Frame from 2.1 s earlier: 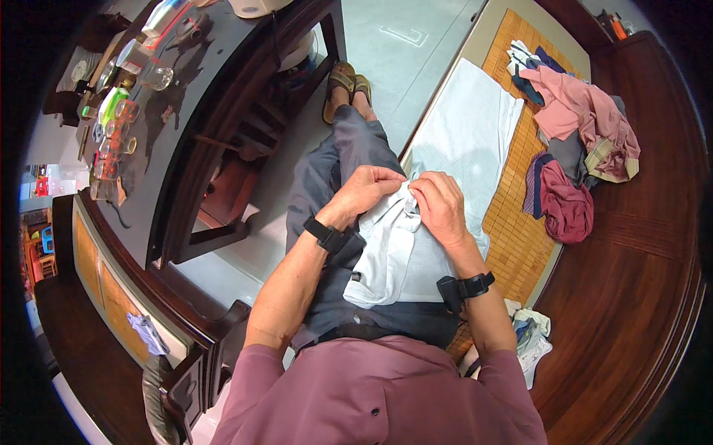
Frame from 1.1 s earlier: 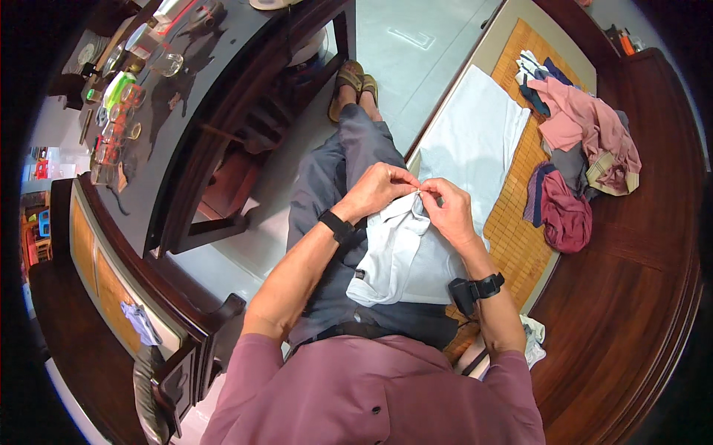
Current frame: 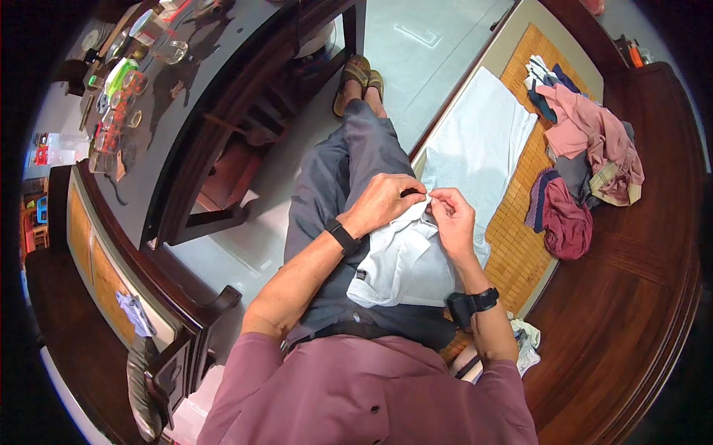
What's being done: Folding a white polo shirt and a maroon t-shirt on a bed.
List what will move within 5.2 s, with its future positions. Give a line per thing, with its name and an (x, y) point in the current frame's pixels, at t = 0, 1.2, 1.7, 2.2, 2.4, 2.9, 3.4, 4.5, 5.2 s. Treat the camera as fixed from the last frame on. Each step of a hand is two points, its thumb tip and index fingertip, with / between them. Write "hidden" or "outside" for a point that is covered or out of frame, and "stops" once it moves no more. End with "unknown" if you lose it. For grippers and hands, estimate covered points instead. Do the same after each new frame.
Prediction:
white polo shirt: (460, 176) (460, 176) (460, 174) (460, 175) (460, 174) (461, 176) (458, 188) (453, 197) (453, 199)
left hand: (421, 199)/(421, 190) (420, 200)/(422, 193) (418, 201)/(421, 194) (416, 201)/(419, 194) (415, 202)/(417, 196) (418, 200)/(414, 191) (396, 214)/(387, 206) (392, 210)/(384, 206) (389, 228)/(378, 213)
right hand: (430, 201)/(432, 196) (431, 202)/(437, 196) (429, 203)/(436, 194) (428, 202)/(433, 192) (424, 198)/(428, 190) (428, 197)/(430, 191) (423, 226)/(416, 219) (378, 276)/(375, 273) (371, 285)/(373, 281)

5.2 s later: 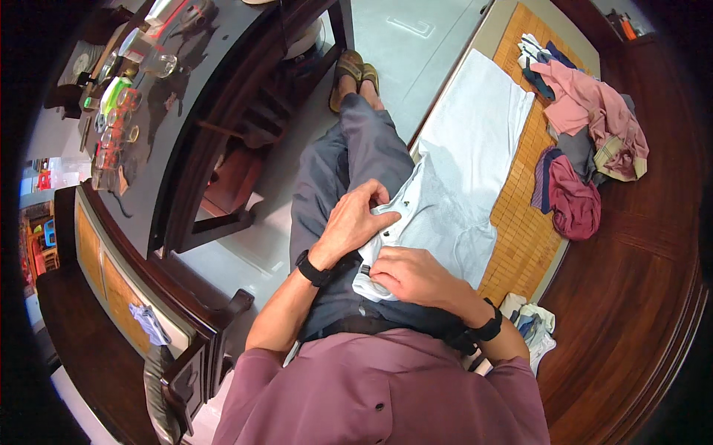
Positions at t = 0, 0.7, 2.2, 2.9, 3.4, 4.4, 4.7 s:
left hand: (392, 218)/(379, 204) (384, 220)/(390, 204) (395, 212)/(389, 204) (394, 212)/(388, 204) (388, 198)/(385, 194) (392, 203)/(394, 201) (391, 206)/(394, 203)
right hand: (376, 277)/(378, 273) (407, 212)/(407, 202) (411, 206)/(411, 202) (410, 206)/(412, 200) (407, 204)/(409, 200) (403, 208)/(402, 201) (403, 208)/(402, 201)

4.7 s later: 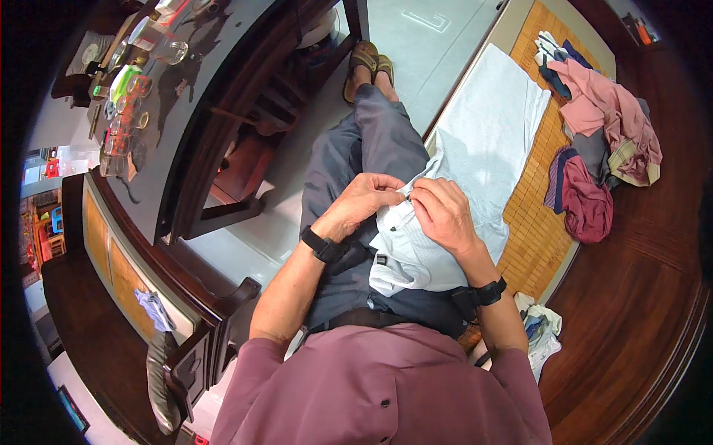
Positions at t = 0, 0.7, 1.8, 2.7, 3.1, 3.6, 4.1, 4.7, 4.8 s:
left hand: (404, 198)/(407, 195) (403, 198)/(405, 193) (408, 199)/(405, 197) (408, 201)/(406, 192) (411, 205)/(407, 196) (408, 202)/(409, 199) (410, 203)/(408, 202) (412, 206)/(406, 190) (408, 219)/(401, 191)

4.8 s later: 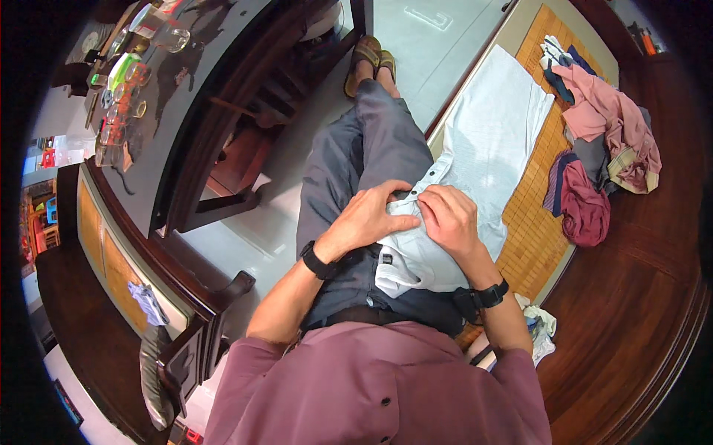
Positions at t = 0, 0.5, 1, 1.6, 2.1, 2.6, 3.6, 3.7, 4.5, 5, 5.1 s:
white polo shirt: (471, 177) (466, 179) (472, 184) (486, 190) (478, 185) (483, 162) (478, 191) (475, 191) (475, 186) (484, 202) (480, 206)
left hand: (409, 217)/(402, 189) (385, 208)/(383, 186) (379, 264)/(386, 239) (417, 291)/(427, 266) (369, 277)/(368, 279) (399, 225)/(396, 207) (389, 249)/(410, 240) (388, 244)/(406, 235) (411, 228)/(418, 217) (389, 310)/(401, 294) (389, 304)/(398, 288)
right hand: (423, 206)/(424, 197) (444, 283)/(447, 256) (482, 279)/(481, 265) (453, 264)/(448, 240) (430, 276)/(428, 243) (442, 189)/(439, 169) (468, 270)/(474, 264) (473, 270)/(478, 263) (510, 272)/(509, 262) (517, 298)/(517, 288) (504, 306)/(503, 296)

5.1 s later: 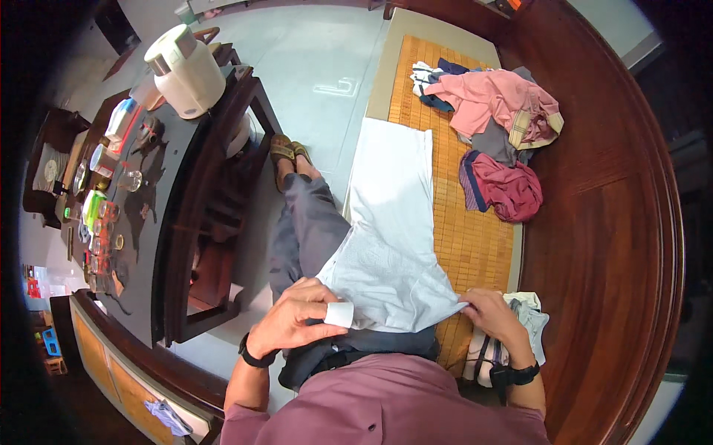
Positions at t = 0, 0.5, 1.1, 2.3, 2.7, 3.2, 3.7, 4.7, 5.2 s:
white polo shirt: (391, 237) (387, 237) (385, 235) (387, 238) (385, 240) (387, 229) (402, 202) (394, 182) (390, 187)
left hand: (342, 338)/(343, 322) (355, 368)/(350, 356) (351, 369)/(355, 356) (353, 342)/(353, 327) (343, 355)/(343, 338) (339, 297)/(344, 271) (370, 174)/(375, 162) (366, 190)/(338, 175) (372, 232)/(355, 227)
right hand: (466, 307)/(461, 298) (409, 208)/(408, 189) (417, 175)/(423, 153) (434, 311)/(424, 296) (439, 321)/(425, 299) (450, 293)/(439, 285) (458, 248)/(454, 251) (402, 146)/(409, 135) (388, 136)/(393, 139)

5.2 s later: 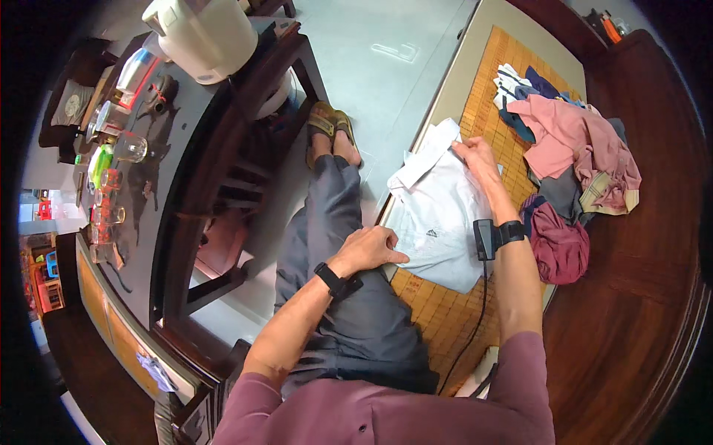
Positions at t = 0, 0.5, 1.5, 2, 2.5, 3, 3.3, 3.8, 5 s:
white polo shirt: (440, 211) (444, 208) (445, 211) (443, 214) (446, 211) (449, 211) (456, 215) (453, 215) (454, 230)
left hand: (405, 262)/(388, 246) (400, 250)/(386, 243) (396, 246)/(384, 246) (392, 244)/(385, 238) (387, 243)/(382, 233) (398, 234)/(399, 205) (445, 216)/(466, 190) (399, 211)/(429, 204) (398, 260)/(415, 250)
right hand: (453, 147)/(458, 149) (469, 147)/(474, 150) (454, 147)/(462, 143) (460, 145)/(471, 128) (498, 216)/(515, 205) (505, 226)/(519, 223) (506, 239)/(516, 240) (461, 281)/(474, 253) (457, 297)/(458, 282)

